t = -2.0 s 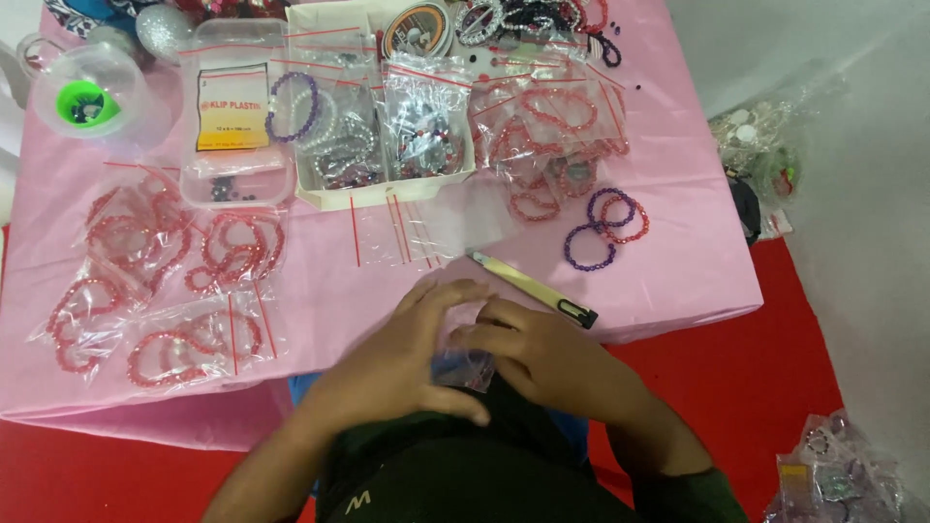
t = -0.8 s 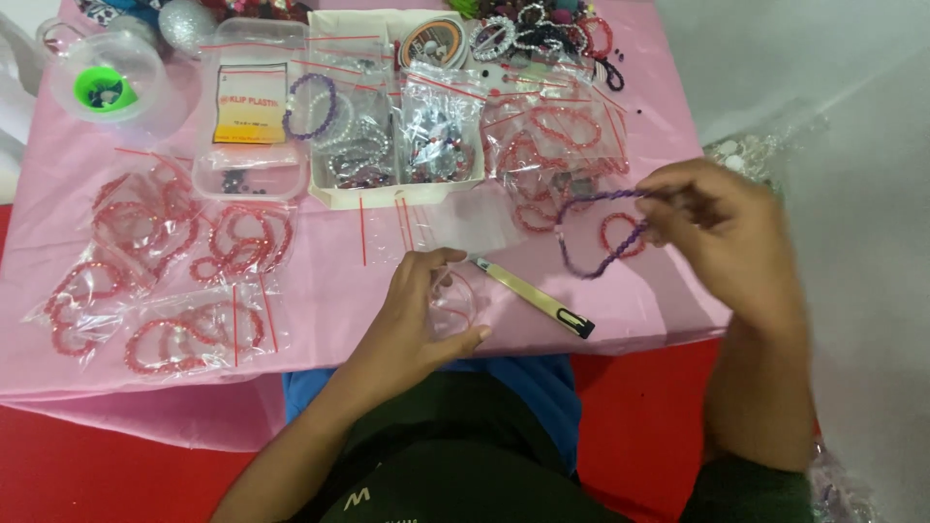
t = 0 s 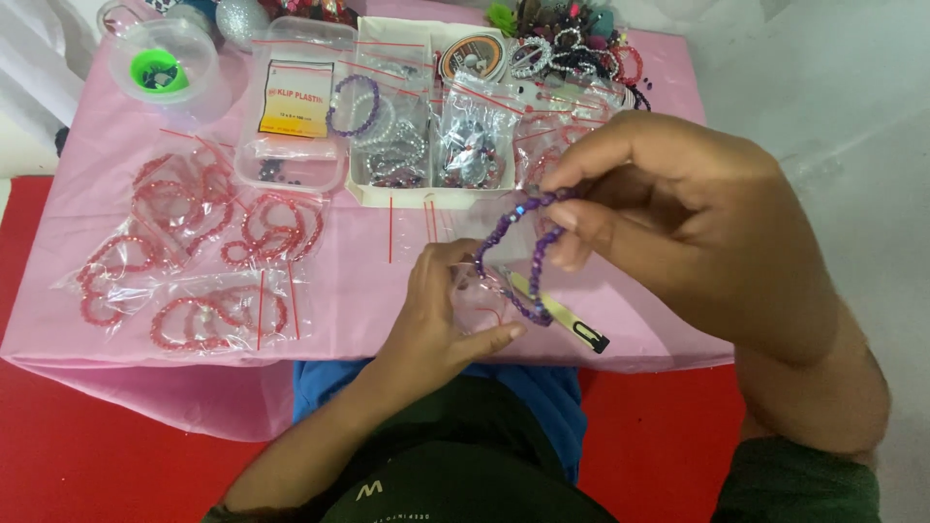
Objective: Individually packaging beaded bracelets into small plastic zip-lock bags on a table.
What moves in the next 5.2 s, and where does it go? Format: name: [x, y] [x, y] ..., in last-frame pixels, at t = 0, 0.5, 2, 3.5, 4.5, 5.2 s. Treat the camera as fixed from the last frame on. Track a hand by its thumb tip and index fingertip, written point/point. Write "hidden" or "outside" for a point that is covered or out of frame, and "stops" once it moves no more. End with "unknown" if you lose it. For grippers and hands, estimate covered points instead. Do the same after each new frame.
small clear zip-lock bag: [481, 302] [476, 313] [478, 307] [470, 309] [450, 322] [450, 315]
purple beaded bracelets: [517, 254] [491, 238] [494, 278] [473, 321] [446, 329] [446, 324]
left hand: [515, 329]/[474, 250] [509, 334]/[478, 266] [461, 309]/[461, 282] [449, 292]/[451, 289] [423, 297]/[435, 304] [411, 282]/[417, 281]
right hand: [566, 215]/[554, 190] [539, 201]/[539, 179] [523, 260]/[517, 249] [506, 306]/[493, 305] [479, 331]/[484, 333] [497, 322]/[499, 297]

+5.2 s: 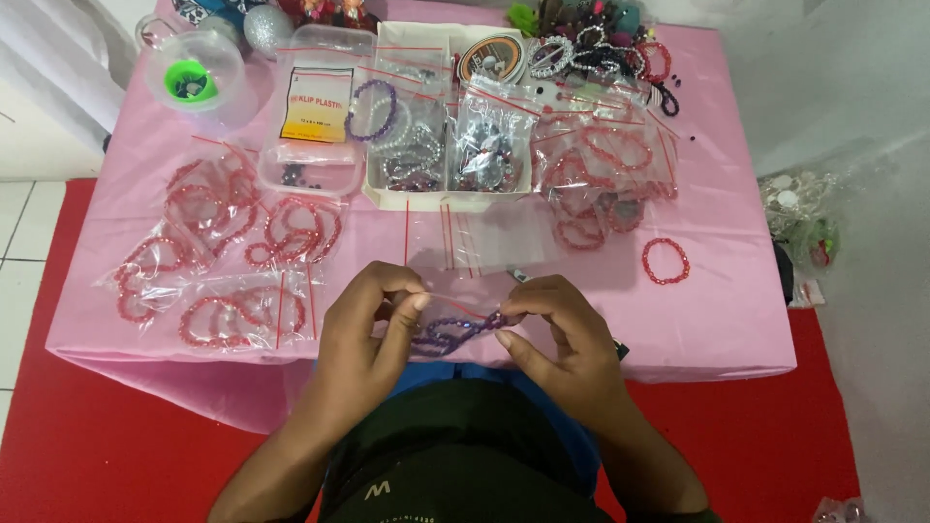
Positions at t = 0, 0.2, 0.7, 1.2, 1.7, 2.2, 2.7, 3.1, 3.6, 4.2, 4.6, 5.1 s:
small clear zip-lock bag: [455, 325] [458, 336] [450, 333] [448, 344] [450, 351] [465, 352] [465, 342] [477, 316] [475, 325] [462, 351] [363, 87] [377, 89]
purple beaded bracelets: [452, 334] [453, 344] [448, 339] [449, 350] [450, 359] [468, 367] [469, 358] [477, 326] [472, 334] [458, 352] [366, 87] [378, 89]
small clear zip-lock bag: [453, 234] [453, 234] [453, 234] [453, 234] [453, 234] [453, 234] [453, 234] [453, 234] [453, 234] [453, 234] [453, 234] [450, 253]
left hand: [416, 292]/[422, 291] [430, 294]/[436, 293] [417, 297]/[423, 293] [424, 295]/[427, 292] [439, 295]/[445, 293] [493, 351]/[491, 309] [483, 316]/[484, 317] [464, 307]/[467, 303] [459, 318]/[466, 317] [436, 332]/[449, 329] [340, 21]/[336, 15] [397, 195]/[393, 178]
right hand: [504, 333]/[505, 308] [488, 344]/[493, 323] [483, 331]/[487, 319] [498, 332]/[494, 337] [497, 329]/[480, 342] [518, 299]/[518, 308] [501, 332]/[504, 329] [508, 324]/[495, 306] [497, 322]/[492, 314] [503, 359]/[527, 368] [499, 293]/[500, 287] [479, 268]/[477, 280]

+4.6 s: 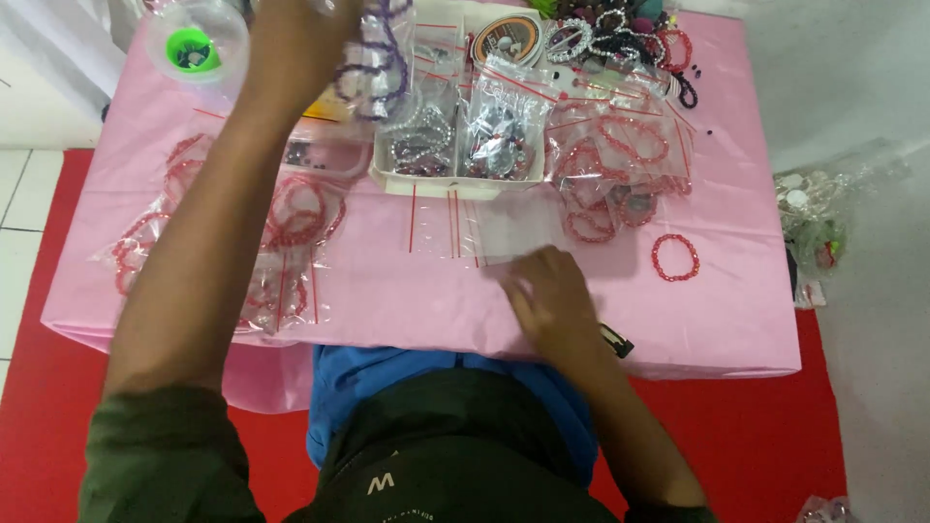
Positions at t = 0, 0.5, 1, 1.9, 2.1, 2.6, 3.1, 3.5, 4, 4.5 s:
small clear zip-lock bag: [459, 224] [460, 239] [492, 291] [514, 307] [506, 292] [506, 288] [535, 302] [534, 294] [527, 312] [506, 324]
red beaded bracelet: [674, 257] [674, 257] [674, 257] [674, 257] [674, 257] [674, 257] [674, 257] [678, 256] [636, 269] [527, 303]
left hand: outside [406, 176]/[403, 159] [451, 278]/[464, 278] [496, 318]/[498, 321] [461, 291]/[450, 296] [472, 293]/[458, 297] [498, 322]/[509, 287] [498, 305]/[513, 301] [506, 319]/[513, 317] [503, 325]/[506, 318]
right hand: [507, 282]/[508, 275] [487, 255]/[484, 268] [536, 290]/[523, 306] [512, 301]/[511, 329] [516, 305]/[531, 333] [516, 310]/[493, 310] [551, 319]/[519, 313] [663, 288]/[671, 277] [684, 275]/[669, 260] [566, 299]/[545, 292]

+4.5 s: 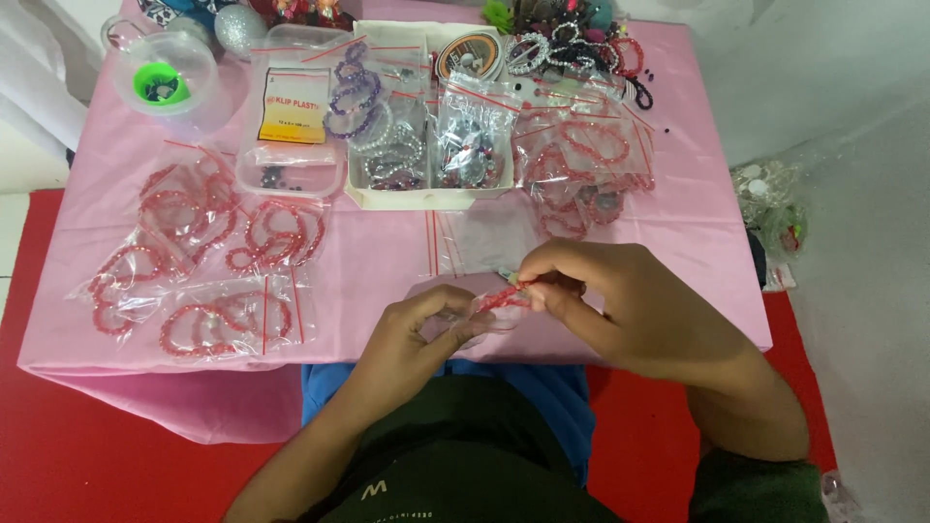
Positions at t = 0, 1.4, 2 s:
small clear zip-lock bag: [480, 318] [460, 310] [467, 306]
red beaded bracelet: [501, 299] [461, 325] [455, 314]
left hand: [483, 325]/[486, 318] [446, 279]/[467, 273] [448, 302]/[449, 306]
right hand: [538, 293]/[518, 289] [474, 318]/[486, 319] [464, 310]/[464, 288]

